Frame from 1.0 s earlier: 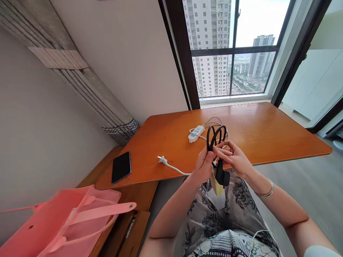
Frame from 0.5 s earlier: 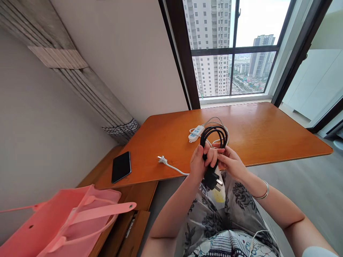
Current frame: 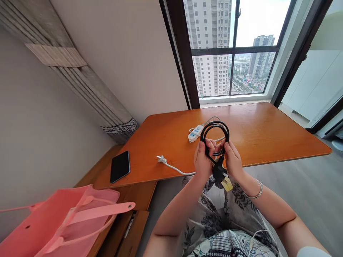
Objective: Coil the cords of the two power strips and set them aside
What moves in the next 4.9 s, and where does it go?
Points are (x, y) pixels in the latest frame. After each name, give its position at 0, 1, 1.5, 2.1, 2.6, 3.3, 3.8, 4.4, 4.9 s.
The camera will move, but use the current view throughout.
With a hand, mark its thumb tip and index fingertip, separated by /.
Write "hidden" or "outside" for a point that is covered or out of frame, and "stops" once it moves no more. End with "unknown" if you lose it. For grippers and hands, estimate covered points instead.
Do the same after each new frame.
yellow power strip with black cord: (226, 181) (220, 183) (221, 183) (221, 184) (217, 174) (221, 174) (227, 168) (235, 139) (237, 141)
left hand: (202, 140)/(210, 149) (201, 129)/(206, 144) (229, 150)/(228, 144) (228, 175)/(234, 150) (217, 151)/(220, 149) (213, 141)/(211, 143) (209, 141)/(207, 141) (216, 149)/(215, 149) (218, 154)/(223, 151)
right hand: (225, 141)/(221, 146) (219, 144)/(214, 148) (218, 146)/(213, 147) (221, 143)/(220, 149) (224, 141)/(219, 144) (224, 155)/(220, 155) (226, 185)/(227, 160) (248, 132)/(232, 133) (245, 130)/(235, 136)

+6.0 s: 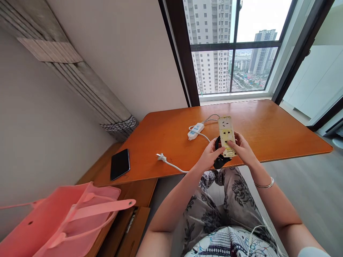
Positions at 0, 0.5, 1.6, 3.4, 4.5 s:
yellow power strip with black cord: (227, 136) (224, 133) (220, 134) hidden (252, 112)
left hand: (227, 146)/(224, 141) (221, 141)/(219, 141) (220, 136)/(219, 138) (217, 146)/(218, 145) (217, 146)/(218, 145)

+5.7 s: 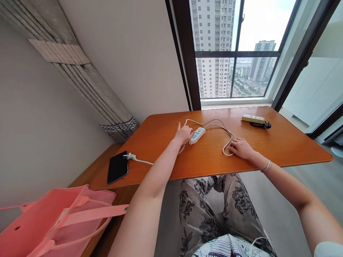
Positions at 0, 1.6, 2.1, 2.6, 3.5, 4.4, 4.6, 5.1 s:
white power strip with white cord: (197, 135) (212, 174) (218, 179) (206, 161) (218, 194) (217, 194) (212, 201) (213, 205)
left hand: (194, 132)/(193, 134) (209, 175)/(214, 154) (204, 155)/(209, 150) (203, 141)/(206, 128) (222, 150)/(227, 161) (219, 146)/(220, 152) (215, 142)/(215, 151) (209, 142)/(210, 152)

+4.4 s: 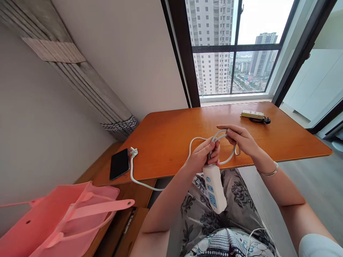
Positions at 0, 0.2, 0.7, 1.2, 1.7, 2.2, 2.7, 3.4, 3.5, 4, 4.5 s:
white power strip with white cord: (214, 188) (209, 194) (210, 198) (210, 179) (206, 163) (211, 175) (209, 195) (204, 197) (210, 194) (214, 189) (217, 186)
left hand: (216, 141)/(218, 148) (212, 137)/(212, 147) (206, 137)/(207, 147) (180, 129)/(193, 140) (195, 140)/(198, 139) (208, 144)/(215, 140) (214, 144)/(227, 151) (208, 141)/(212, 151) (209, 142)/(213, 152) (214, 143)/(216, 151) (214, 144)/(214, 151)
right hand: (225, 130)/(215, 128) (229, 132)/(220, 135) (229, 136)/(220, 138) (225, 147)/(219, 148) (228, 156)/(220, 152) (217, 169)/(211, 164) (210, 155)/(211, 135) (229, 133)/(222, 138) (228, 133)/(220, 139) (226, 132)/(221, 138) (225, 131)/(227, 143)

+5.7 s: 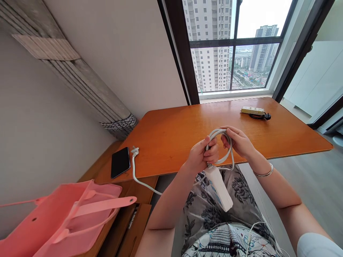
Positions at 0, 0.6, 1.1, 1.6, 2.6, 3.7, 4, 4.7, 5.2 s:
white power strip with white cord: (219, 188) (216, 168) (213, 158) (210, 147) (214, 177) (212, 184) (215, 188) (216, 182) (221, 184)
left hand: (212, 133)/(209, 147) (184, 121)/(191, 138) (211, 138)/(214, 133) (218, 143)/(219, 130) (211, 133)/(220, 147) (215, 134)/(213, 146) (217, 138)/(212, 145) (217, 136)/(218, 145) (208, 129)/(207, 144)
right hand: (226, 129)/(218, 133) (228, 150)/(224, 142) (225, 153)/(218, 152) (217, 165)/(215, 149) (220, 139)/(217, 128) (227, 133)/(224, 138) (230, 134)/(225, 139) (229, 132)/(225, 141) (234, 132)/(223, 148)

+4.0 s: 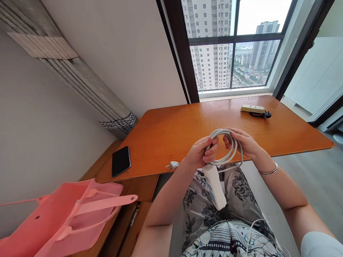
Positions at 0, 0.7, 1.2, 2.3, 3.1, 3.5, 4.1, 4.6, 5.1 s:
white power strip with white cord: (214, 186) (216, 180) (221, 182) (205, 148) (209, 146) (192, 173) (207, 193) (213, 183) (217, 171)
left hand: (216, 136)/(211, 144) (216, 134)/(218, 144) (208, 127)/(207, 142) (198, 130)/(204, 109) (220, 142)/(222, 137) (210, 143)/(214, 144) (208, 145)/(208, 150) (211, 133)/(214, 142) (202, 129)/(204, 138)
right hand: (230, 133)/(225, 138) (229, 130)/(224, 139) (234, 130)/(222, 146) (232, 149)/(227, 147) (222, 158)/(219, 148) (236, 157)/(231, 158) (230, 134)/(222, 141) (228, 128)/(227, 137) (224, 140)/(217, 143)

